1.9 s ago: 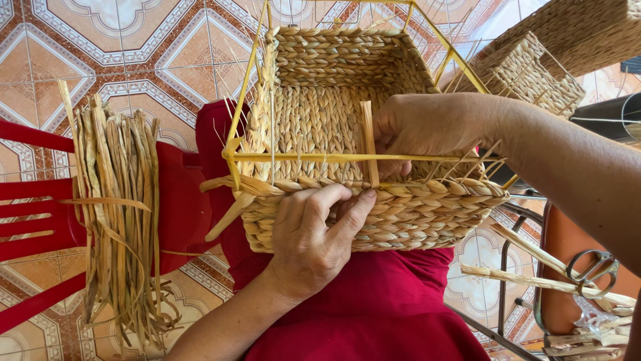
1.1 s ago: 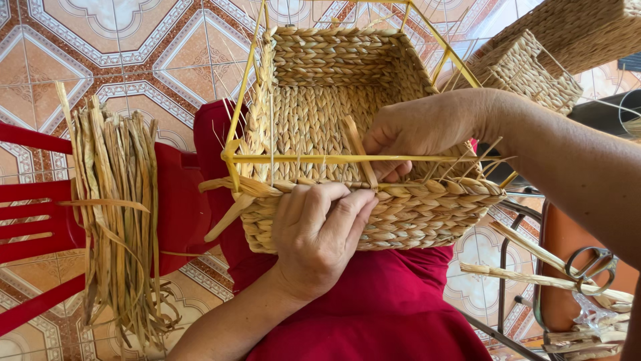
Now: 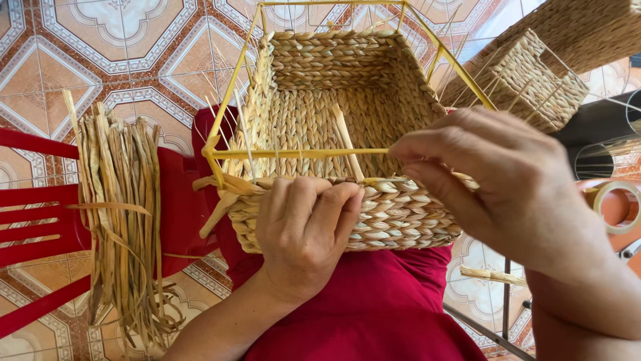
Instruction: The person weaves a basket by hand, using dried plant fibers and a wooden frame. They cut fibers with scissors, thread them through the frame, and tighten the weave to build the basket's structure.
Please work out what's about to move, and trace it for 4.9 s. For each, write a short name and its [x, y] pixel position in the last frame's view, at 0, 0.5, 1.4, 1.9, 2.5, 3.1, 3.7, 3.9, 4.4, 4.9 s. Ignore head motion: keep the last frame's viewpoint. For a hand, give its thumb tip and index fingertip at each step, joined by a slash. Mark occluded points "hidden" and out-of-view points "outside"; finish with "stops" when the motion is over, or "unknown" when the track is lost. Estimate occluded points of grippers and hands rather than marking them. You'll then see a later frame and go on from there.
dried fiber strand: [348, 145] [349, 144] [353, 192] [451, 223] [385, 123] [370, 152] [391, 134] [400, 124] [392, 141] [379, 152]
left hand: [360, 189]/[348, 191] [359, 191]/[351, 195] [342, 194]/[354, 166] [343, 188]/[363, 169] [353, 200]/[370, 164] [355, 180]/[354, 154] [374, 171]/[361, 177] [375, 171]/[361, 176] [385, 182]/[373, 180] [374, 196]/[357, 172]
right hand: [407, 158]/[405, 139] [369, 144]/[351, 143] [382, 225]/[372, 192] [515, 254]/[515, 243] [420, 110]/[407, 84] [377, 135]/[384, 138] [403, 103]/[421, 113] [411, 97]/[398, 75] [400, 123]/[382, 128] [381, 150]/[367, 147]

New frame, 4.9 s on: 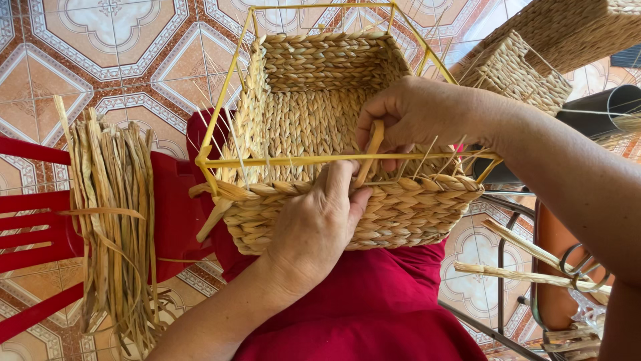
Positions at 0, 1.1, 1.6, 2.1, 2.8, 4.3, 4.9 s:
dried fiber strand: [372, 150] [379, 160] [380, 160] [374, 233] [385, 237] [373, 134] [373, 153]
left hand: [367, 194]/[350, 171] [357, 184]/[351, 173] [360, 175]/[354, 175] [356, 177]/[358, 165] [338, 198]/[360, 175] [371, 185]/[363, 177] [373, 191]/[356, 179]
right hand: [374, 149]/[360, 146] [383, 165]/[338, 143] [368, 195]/[374, 179] [402, 244]/[393, 237] [381, 220]/[370, 212] [377, 112]/[368, 106] [370, 173]/[360, 163]

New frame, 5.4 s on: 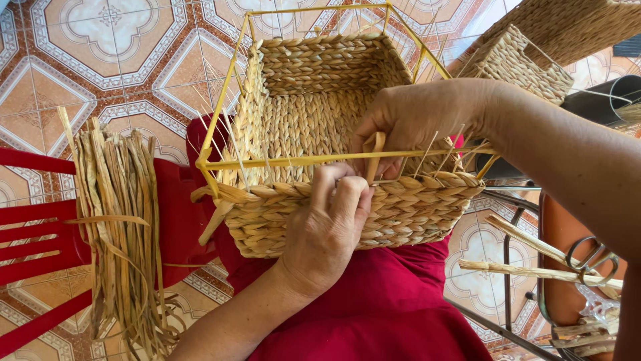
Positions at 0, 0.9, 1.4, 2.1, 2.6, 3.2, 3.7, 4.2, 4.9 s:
dried fiber strand: [375, 157] [373, 169] [377, 159] [442, 190] [378, 161] [378, 163] [389, 161] [382, 154] [386, 161]
left hand: [371, 191]/[361, 186] [377, 214]/[365, 201] [367, 182]/[366, 163] [355, 189]/[373, 169] [358, 196]/[371, 165] [370, 177]/[361, 176] [385, 176]/[384, 180] [390, 184]/[374, 180] [385, 190]/[373, 170]
right hand: [376, 184]/[357, 173] [376, 158]/[354, 147] [378, 204]/[376, 190] [516, 197]/[517, 203] [363, 136]/[350, 119] [371, 136]/[385, 135] [398, 139]/[379, 131] [389, 146]/[384, 144] [390, 165]/[378, 159]

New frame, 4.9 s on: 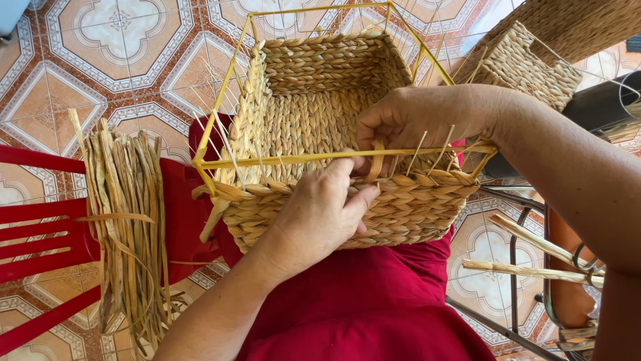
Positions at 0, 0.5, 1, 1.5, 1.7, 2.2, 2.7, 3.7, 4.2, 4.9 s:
dried fiber strand: [377, 160] [377, 166] [376, 157] [388, 181] [404, 186] [390, 165] [376, 144] [363, 135] [379, 149] [377, 167]
left hand: [375, 188]/[364, 169] [367, 168]/[363, 172] [368, 164]/[359, 173] [374, 165]/[368, 169] [366, 186]/[368, 167] [351, 186]/[368, 163] [372, 176]/[376, 158] [374, 177]/[362, 171] [364, 195]/[380, 174] [369, 197]/[380, 182]
right hand: [381, 164]/[371, 158] [386, 149]/[350, 120] [379, 190]/[379, 178] [409, 211]/[396, 197] [414, 213]/[410, 192] [373, 168]/[372, 152] [374, 139]/[347, 133] [370, 155]/[344, 149] [383, 138]/[362, 136] [384, 170]/[364, 168]

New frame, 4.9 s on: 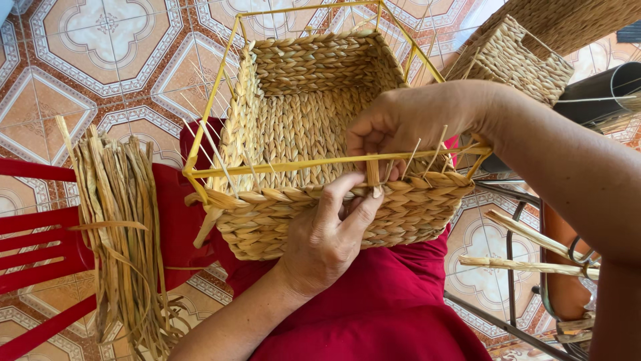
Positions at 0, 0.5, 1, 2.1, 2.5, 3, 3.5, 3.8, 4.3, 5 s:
woven basket with yellow frame: [320, 145] [322, 143] [323, 143] [325, 149] [323, 149] [321, 154] [320, 155] [321, 155] [322, 157] [340, 154]
dried fiber strand: [373, 172] [381, 190] [384, 187] [395, 171] [386, 155] [389, 156] [395, 186] [398, 192] [399, 196] [405, 188]
left hand: [365, 203]/[376, 188] [387, 210]/[376, 196] [364, 189]/[371, 166] [376, 183]/[384, 159] [379, 180]/[388, 171] [378, 187]/[385, 180] [379, 182]/[387, 173] [380, 189]/[389, 178] [381, 188]/[387, 186] [485, 129]/[405, 154]
right hand: [379, 175]/[359, 173] [430, 82]/[423, 54] [405, 203]/[407, 198] [433, 178]/[431, 166] [404, 180]/[420, 160] [403, 176]/[424, 165] [413, 198]/[415, 185] [412, 205]/[418, 199] [414, 211]/[419, 206] [427, 199]/[431, 189]

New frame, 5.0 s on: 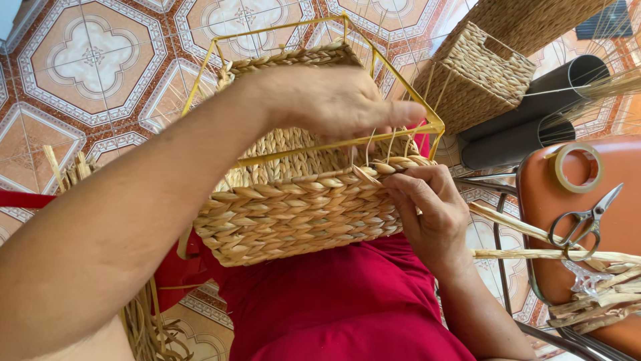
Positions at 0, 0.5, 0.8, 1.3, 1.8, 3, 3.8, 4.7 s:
dried fiber strand: [368, 178] [360, 175] [357, 175] [357, 173] [354, 175] [351, 159] hidden hidden
left hand: [418, 114]/[364, 147] [431, 118]/[366, 160] [421, 119]/[364, 163] [404, 93]/[372, 167] [370, 149]/[378, 162] [365, 115]/[360, 127] [338, 190]/[347, 162] [340, 178]/[361, 159]
right hand: [388, 186]/[389, 176] [381, 174]/[392, 168] [379, 185]/[380, 169] [374, 206]/[373, 172] [383, 204]/[382, 172] [401, 190]/[403, 170] [395, 208]/[391, 199] [398, 203]/[391, 191]

